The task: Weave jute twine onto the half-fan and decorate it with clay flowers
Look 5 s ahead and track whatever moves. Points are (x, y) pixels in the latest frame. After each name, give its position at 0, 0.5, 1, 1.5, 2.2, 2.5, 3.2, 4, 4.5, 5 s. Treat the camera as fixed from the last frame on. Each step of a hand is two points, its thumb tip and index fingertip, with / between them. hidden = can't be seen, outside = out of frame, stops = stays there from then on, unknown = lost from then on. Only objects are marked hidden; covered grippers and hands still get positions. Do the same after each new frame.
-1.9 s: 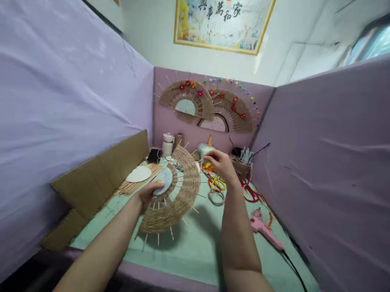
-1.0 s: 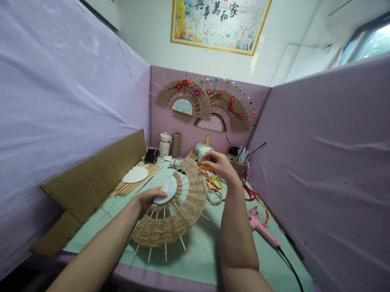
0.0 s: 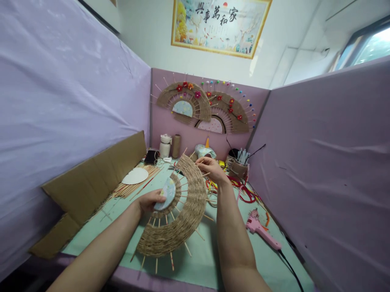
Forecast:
jute-woven half-fan with pale blue center: (178, 208) (176, 215) (172, 234) (171, 244) (175, 236) (177, 232) (181, 224) (188, 214) (187, 215) (182, 219)
loose strand of jute twine: (211, 193) (210, 194) (212, 195) (209, 192) (207, 190) (204, 184) (206, 184) (204, 182) (203, 180) (203, 198)
left hand: (165, 200)/(171, 197) (168, 188)/(174, 194) (169, 201)/(176, 208) (170, 212)/(175, 220) (171, 207)/(176, 211) unknown
right hand: (196, 165)/(196, 164) (191, 168)/(191, 168) (197, 176)/(195, 172) (200, 165)/(202, 163) (189, 169)/(192, 169) (191, 168)/(190, 170) (192, 162)/(192, 168) (197, 160)/(193, 167) (191, 169)/(189, 173) (189, 168)/(186, 175)

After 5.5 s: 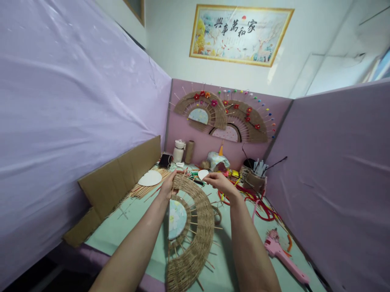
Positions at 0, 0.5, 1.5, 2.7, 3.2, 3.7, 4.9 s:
jute-woven half-fan with pale blue center: (191, 225) (191, 223) (190, 224) (197, 204) (196, 202) (194, 198) (188, 183)
left hand: (179, 168)/(180, 171) (175, 167)/(177, 170) (174, 168)/(175, 170) (190, 183)/(194, 178) (189, 182)/(192, 175) (186, 179)/(189, 172) (179, 174)/(181, 167)
right hand: (203, 179)/(205, 184) (206, 178)/(206, 182) (205, 188)/(207, 194) (227, 175)/(221, 182) (225, 176)/(220, 183) (225, 175)/(216, 181) (217, 179)/(215, 181)

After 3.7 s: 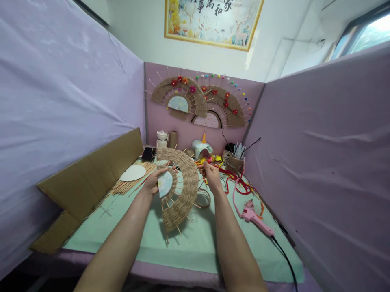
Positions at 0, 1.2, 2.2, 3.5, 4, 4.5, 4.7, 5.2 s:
jute-woven half-fan with pale blue center: (178, 187) (171, 173) (173, 166) (159, 160) (156, 159) (151, 157) (150, 157) (160, 151)
loose strand of jute twine: (203, 195) (202, 191) (201, 191) (194, 193) (190, 193) (186, 195) (186, 196) (189, 197)
left hand: (168, 170)/(171, 163) (160, 166)/(162, 159) (170, 172)/(176, 168) (160, 166)/(164, 159) (158, 165)/(163, 159) (156, 164)/(161, 158) (155, 163)/(159, 157) (161, 156)/(166, 150)
right hand: (205, 161)/(197, 168) (197, 166)/(196, 168) (198, 165)/(197, 167) (197, 168)/(190, 172) (192, 171)/(187, 179) (188, 178)/(188, 185) (188, 178)/(186, 186) (199, 173)/(189, 175)

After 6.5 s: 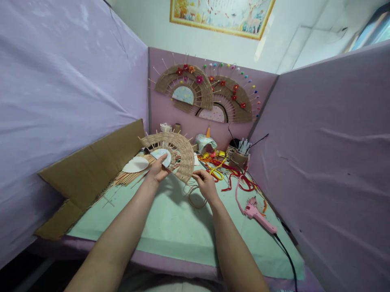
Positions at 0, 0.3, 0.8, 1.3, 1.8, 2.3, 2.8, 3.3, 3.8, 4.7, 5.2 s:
jute-woven half-fan with pale blue center: (169, 152) (167, 155) (171, 161) (169, 160) (171, 163) (171, 164) (171, 166) (171, 167) (171, 174) (175, 179) (177, 181)
loose strand of jute twine: (195, 195) (195, 196) (194, 195) (191, 194) (190, 192) (191, 189) (194, 190) (193, 190) (199, 192) (195, 212) (196, 209)
left hand: (168, 155)/(173, 151) (165, 156)/(171, 153) (166, 162)/(171, 159) (161, 159)/(168, 157) (163, 160)/(170, 158) (163, 161)/(169, 159) (162, 160)/(170, 161) (163, 161)/(171, 163) (166, 164)/(172, 167) (168, 164)/(173, 170) (174, 172)/(174, 168)
right hand: (193, 174)/(192, 176) (188, 177)/(189, 181) (184, 182)/(186, 186) (186, 179)/(188, 183) (190, 176)/(192, 181) (194, 174)/(193, 176) (196, 172)/(196, 176) (197, 171)/(198, 175) (205, 168)/(204, 171) (208, 167)/(206, 169) (214, 166)/(212, 168)

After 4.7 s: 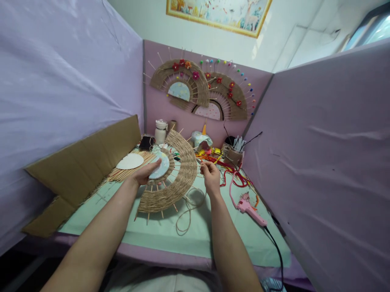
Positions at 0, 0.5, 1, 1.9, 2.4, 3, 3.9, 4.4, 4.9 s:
jute-woven half-fan with pale blue center: (170, 175) (172, 177) (172, 181) (172, 177) (171, 177) (169, 182) (171, 189) (171, 192) (171, 197)
loose strand of jute twine: (189, 207) (190, 204) (190, 208) (194, 205) (193, 204) (193, 200) (199, 199) (205, 196) (207, 196)
left hand: (163, 160)/(168, 167) (169, 168)/(169, 164) (167, 171)/(170, 163) (170, 165)/(173, 159) (168, 159)/(168, 162) (168, 164)/(168, 166) (172, 170)/(173, 170) (174, 174)/(175, 175) (175, 177)/(177, 178)
right hand: (203, 163)/(201, 165) (209, 162)/(207, 164) (205, 163)/(204, 167) (209, 162)/(207, 166) (205, 163)/(204, 168) (209, 162)/(209, 163) (205, 165)/(206, 164) (212, 161)/(213, 161) (210, 163)/(209, 162)

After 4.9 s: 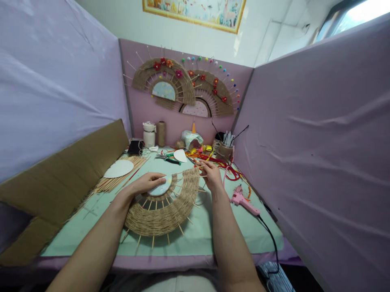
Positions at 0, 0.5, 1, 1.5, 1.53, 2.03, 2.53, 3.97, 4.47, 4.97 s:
jute-woven half-fan with pale blue center: (165, 201) (166, 192) (167, 195) (164, 191) (164, 191) (164, 191) (170, 190) (172, 215) (171, 214) (171, 206)
loose strand of jute twine: (200, 195) (197, 194) (199, 192) (197, 193) (197, 193) (198, 192) (199, 192) (202, 196) (202, 196) (198, 186)
left hand: (166, 180)/(170, 181) (163, 173)/(166, 171) (166, 175)/(169, 174) (161, 172)/(162, 169) (161, 172)/(162, 169) (162, 172)/(162, 168) (166, 170)/(166, 169) (168, 178)/(173, 177) (167, 175)/(167, 178) (161, 171)/(163, 174)
right hand: (201, 162)/(200, 161) (198, 163)/(198, 163) (191, 170)/(189, 169) (196, 164)/(196, 168) (196, 164)/(196, 167) (198, 161)/(198, 162) (200, 160)/(196, 160) (198, 160)/(185, 172) (196, 161)/(188, 171) (195, 162)/(190, 170)

